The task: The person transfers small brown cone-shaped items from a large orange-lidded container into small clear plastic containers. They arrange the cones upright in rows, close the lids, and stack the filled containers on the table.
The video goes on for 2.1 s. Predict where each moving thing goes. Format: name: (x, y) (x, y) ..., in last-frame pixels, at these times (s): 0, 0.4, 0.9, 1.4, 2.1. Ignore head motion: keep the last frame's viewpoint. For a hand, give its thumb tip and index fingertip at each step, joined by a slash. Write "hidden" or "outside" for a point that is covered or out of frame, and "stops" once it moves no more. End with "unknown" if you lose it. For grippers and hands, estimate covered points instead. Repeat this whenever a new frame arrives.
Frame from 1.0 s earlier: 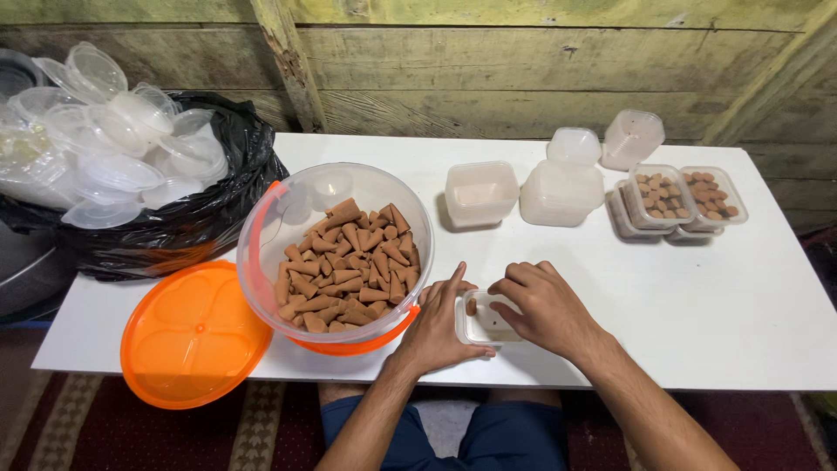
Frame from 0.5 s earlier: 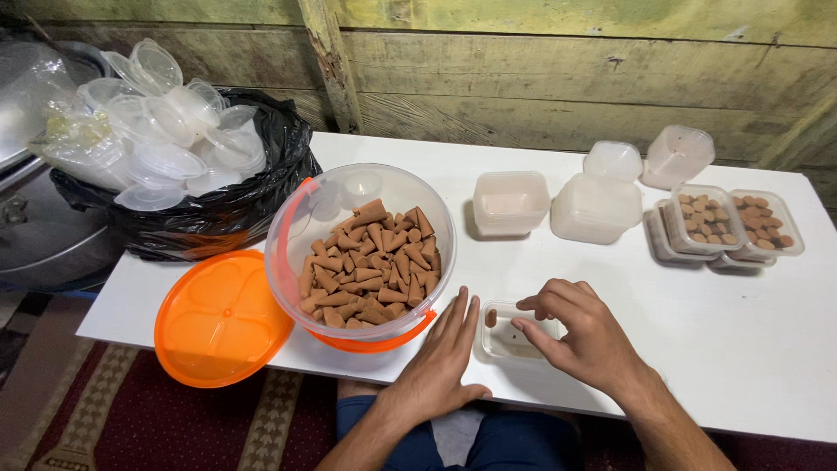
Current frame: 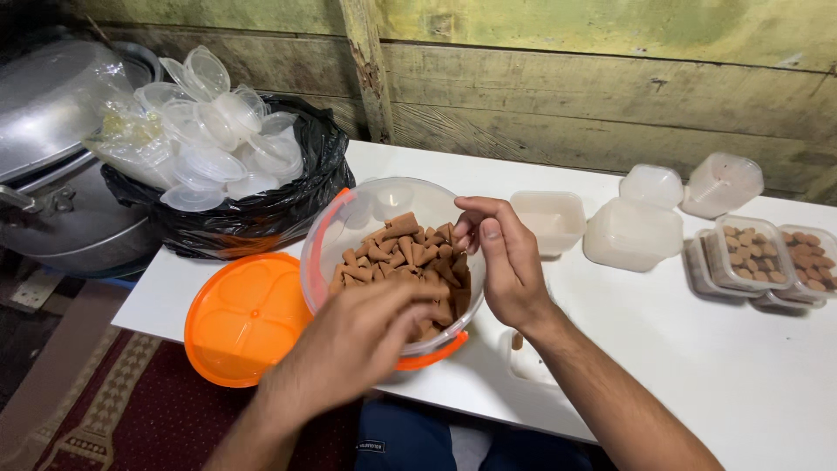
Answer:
left hand: (423, 310)/(446, 296) (413, 254)/(406, 256) (412, 262)/(406, 247) (431, 250)/(418, 250) (604, 375)/(591, 307)
right hand: (487, 222)/(458, 204) (492, 222)/(463, 205) (489, 224)/(461, 209) (508, 255)/(486, 238) (606, 355)/(609, 314)

